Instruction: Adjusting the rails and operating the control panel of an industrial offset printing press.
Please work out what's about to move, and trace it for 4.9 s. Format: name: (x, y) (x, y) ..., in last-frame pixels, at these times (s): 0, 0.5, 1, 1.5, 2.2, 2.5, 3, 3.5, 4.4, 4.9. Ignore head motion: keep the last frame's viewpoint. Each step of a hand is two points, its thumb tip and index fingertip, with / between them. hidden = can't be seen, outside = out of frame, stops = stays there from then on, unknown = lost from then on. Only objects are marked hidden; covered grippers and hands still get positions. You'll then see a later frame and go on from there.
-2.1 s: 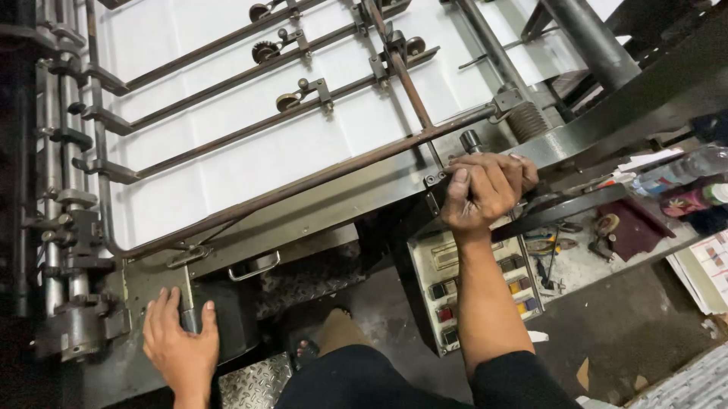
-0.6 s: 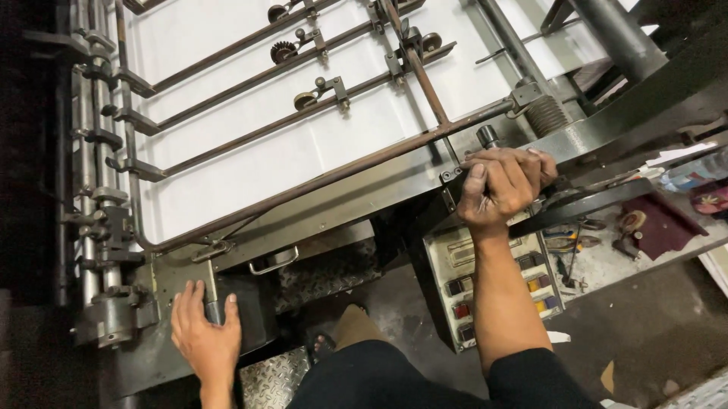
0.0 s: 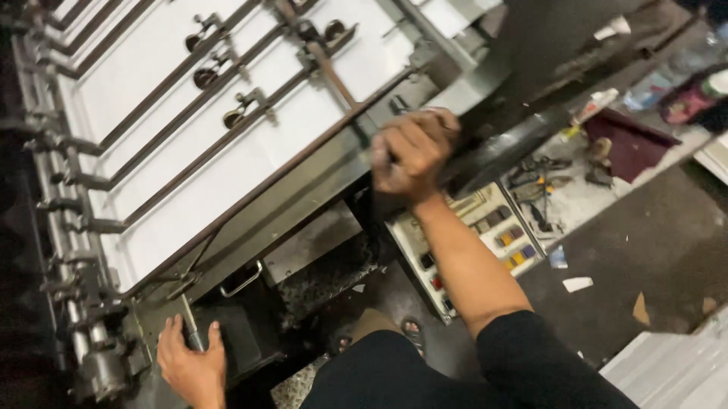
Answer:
left hand: (214, 326)/(178, 320) (193, 324)/(159, 322) (183, 320)/(147, 318) (185, 318)/(178, 315) (210, 333)/(176, 333) (216, 336)/(178, 332) (211, 349)/(170, 345) (208, 345)/(166, 340) (217, 343)/(173, 337) (226, 339)/(184, 327)
right hand: (379, 135)/(383, 142) (385, 154)/(389, 150) (395, 151)/(388, 144) (396, 147)/(391, 147) (384, 160)/(389, 141) (363, 154)/(380, 147) (400, 125)/(407, 116) (396, 126)/(405, 124) (415, 112)/(426, 105) unknown

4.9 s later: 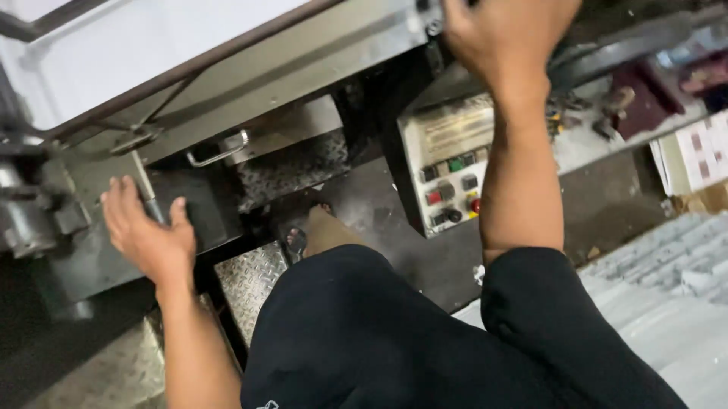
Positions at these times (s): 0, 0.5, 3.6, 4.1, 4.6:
left hand: (181, 204)/(126, 180) (181, 205)/(127, 185) (169, 191)/(103, 169) (157, 191)/(107, 168) (162, 188)/(98, 164)

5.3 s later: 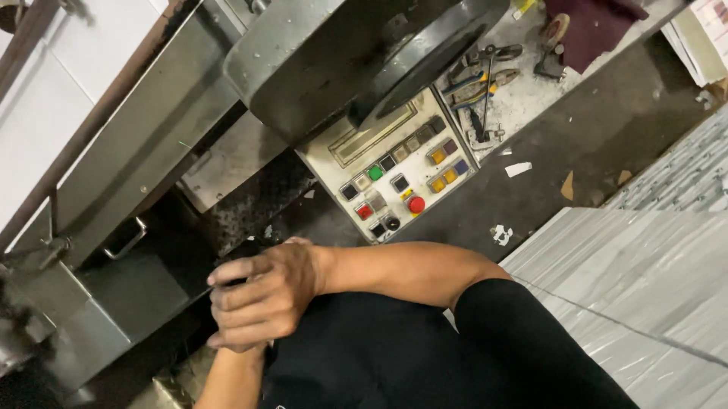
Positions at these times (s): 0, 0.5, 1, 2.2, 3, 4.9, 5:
metal guide rail frame with rollers: (68, 102) (68, 102) (68, 102) outside outside hidden hidden
small metal latch lever: (40, 257) (40, 257) (40, 257) hidden hidden (60, 256) (55, 256)
left hand: (210, 281)/(213, 289) (363, 256)/(367, 264) (347, 256)/(353, 243) (89, 269)/(35, 263) (86, 268)/(47, 260) (45, 276)/(25, 267) (33, 271)/(18, 262)
right hand: (219, 339)/(221, 322) (335, 336)/(331, 326) (320, 329)/(312, 319) (48, 255)/outside (45, 260)/(16, 227) unknown

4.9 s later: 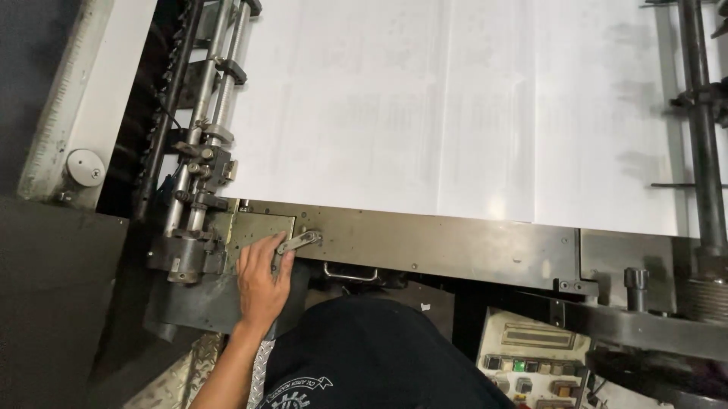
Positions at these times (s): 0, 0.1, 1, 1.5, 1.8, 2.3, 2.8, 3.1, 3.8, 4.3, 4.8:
large white paper sheet: (341, 97) (341, 97) (341, 97) (341, 97) (318, 37) (326, 42) (326, 50) (323, 53) (333, 53) (334, 54) (338, 57)
left hand: (291, 253)/(281, 234) (294, 247)/(285, 229) (301, 198)/(296, 174) (299, 199)/(296, 180) stops

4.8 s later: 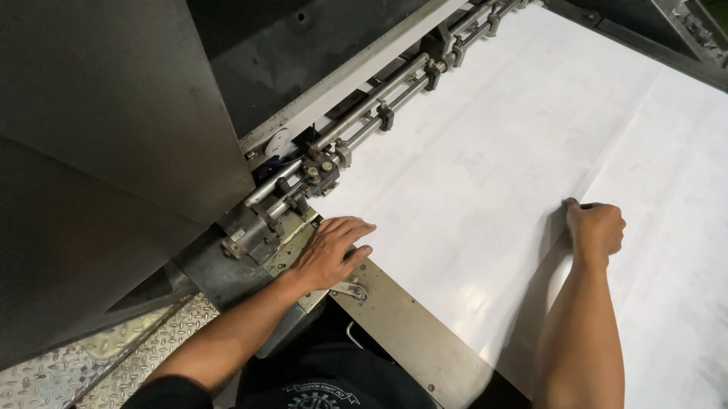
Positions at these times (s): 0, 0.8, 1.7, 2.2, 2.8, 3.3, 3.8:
large white paper sheet: (483, 168) (484, 168) (486, 162) (483, 165) (486, 170) (469, 161) (469, 161)
right hand: (567, 202)/(576, 216) (566, 207)/(576, 219) (564, 207)/(576, 220) (563, 209)/(575, 222) (566, 226)/(574, 219) (584, 236)/(591, 231) (588, 226)/(597, 221)

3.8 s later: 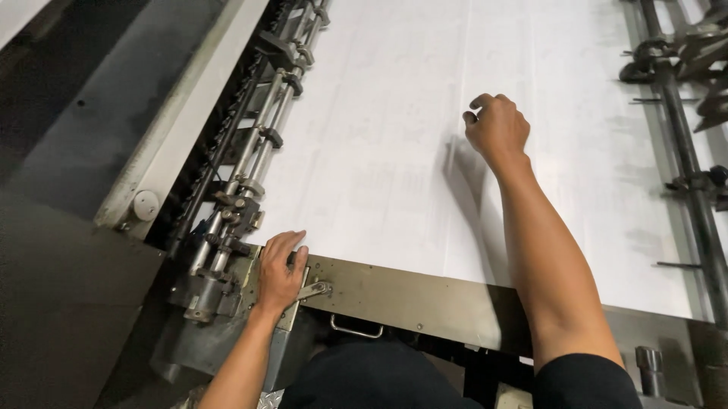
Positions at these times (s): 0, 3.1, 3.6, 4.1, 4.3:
left hand: (306, 248)/(303, 233) (332, 287)/(314, 259) (331, 285)/(314, 258) (322, 291)/(304, 269) (322, 291)/(307, 271)

